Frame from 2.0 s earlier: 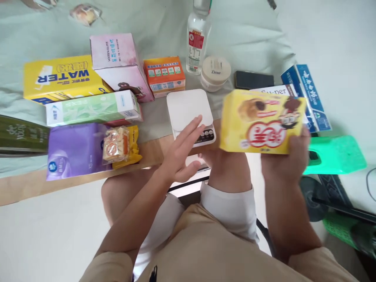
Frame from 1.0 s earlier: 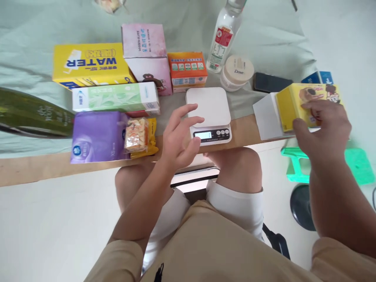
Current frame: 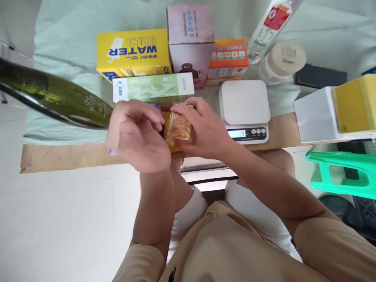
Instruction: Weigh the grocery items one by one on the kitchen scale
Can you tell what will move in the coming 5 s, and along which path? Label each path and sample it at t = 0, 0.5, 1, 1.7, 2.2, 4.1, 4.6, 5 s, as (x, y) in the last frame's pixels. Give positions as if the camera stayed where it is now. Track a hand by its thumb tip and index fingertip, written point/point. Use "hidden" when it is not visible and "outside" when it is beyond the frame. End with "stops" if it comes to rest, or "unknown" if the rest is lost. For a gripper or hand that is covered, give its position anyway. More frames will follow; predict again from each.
clear-wrapped pastry snack: (180, 125) (267, 97) (251, 102) (261, 98) (257, 98) (291, 123) stops
small yellow soap packet: (169, 133) (169, 133) (169, 133) (169, 133) (169, 133) (169, 133) (173, 130) (197, 125)
left hand: (121, 120)/(164, 128) (245, 116)/(246, 109) (250, 119)/(250, 110) (237, 115)/(239, 100) (251, 129)/(244, 113) unknown
right hand: (178, 139)/(168, 112) (250, 116)/(265, 86) (238, 123)/(242, 91) (297, 96)/(280, 82) (248, 111)/(250, 96) (243, 151)/(239, 134) (167, 149)/(163, 127) (195, 149)/(191, 125)

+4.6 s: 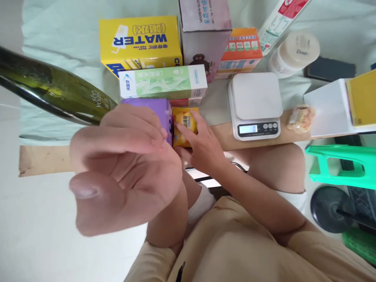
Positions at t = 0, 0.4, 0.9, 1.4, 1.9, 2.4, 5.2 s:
small yellow soap packet: (184, 125) (216, 119) (267, 85) (284, 83) (284, 83) (284, 83) (295, 107)
right hand: (177, 145)/(173, 123) (211, 145)/(207, 119) (260, 107)/(252, 99) (286, 120)/(280, 117) (296, 98)/(292, 85) (283, 88)/(271, 83) unknown

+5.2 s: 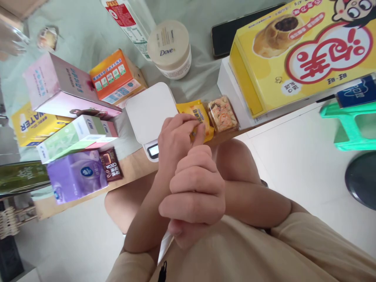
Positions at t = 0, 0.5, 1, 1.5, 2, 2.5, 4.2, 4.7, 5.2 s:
small yellow soap packet: (197, 118) (199, 126) stops
brown cocoa snack packet: (110, 164) (110, 164) (112, 166) (123, 163) (101, 159) (146, 127) (187, 104) (224, 109) (233, 107)
left hand: (203, 124)/(200, 124) (93, 165)/(95, 159) (95, 205)/(98, 178) (104, 200)/(94, 173) (99, 225)/(74, 191) (118, 174)/(116, 134) (112, 181)/(143, 171) (102, 189)/(135, 176) (35, 231)/(76, 206)

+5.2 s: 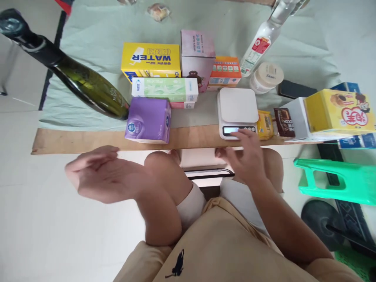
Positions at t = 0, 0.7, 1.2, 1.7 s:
purple tissue pack: (148, 120) (167, 119) (253, 94) (246, 92)
left hand: (143, 136)/(162, 137) (133, 142)/(148, 130) (237, 126)/(244, 100) (199, 115)/(197, 119)
right hand: (227, 147)/(228, 134) (175, 161)/(187, 126) (259, 119)/(269, 99) (272, 134)/(276, 116)

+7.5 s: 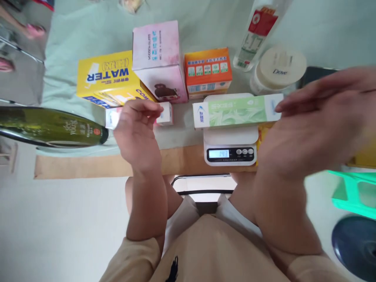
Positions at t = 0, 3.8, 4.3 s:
pink toothpaste box: (139, 115) (209, 130) (223, 125)
left hand: (111, 105)/(148, 110) (174, 135)/(190, 117) (164, 127)/(176, 122)

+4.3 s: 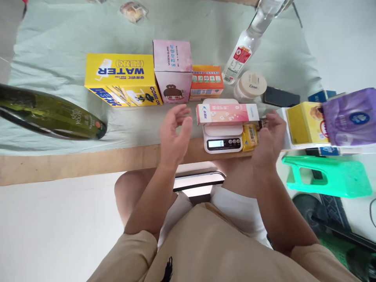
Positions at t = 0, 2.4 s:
left hand: (188, 114)/(188, 115) (176, 114)/(172, 112)

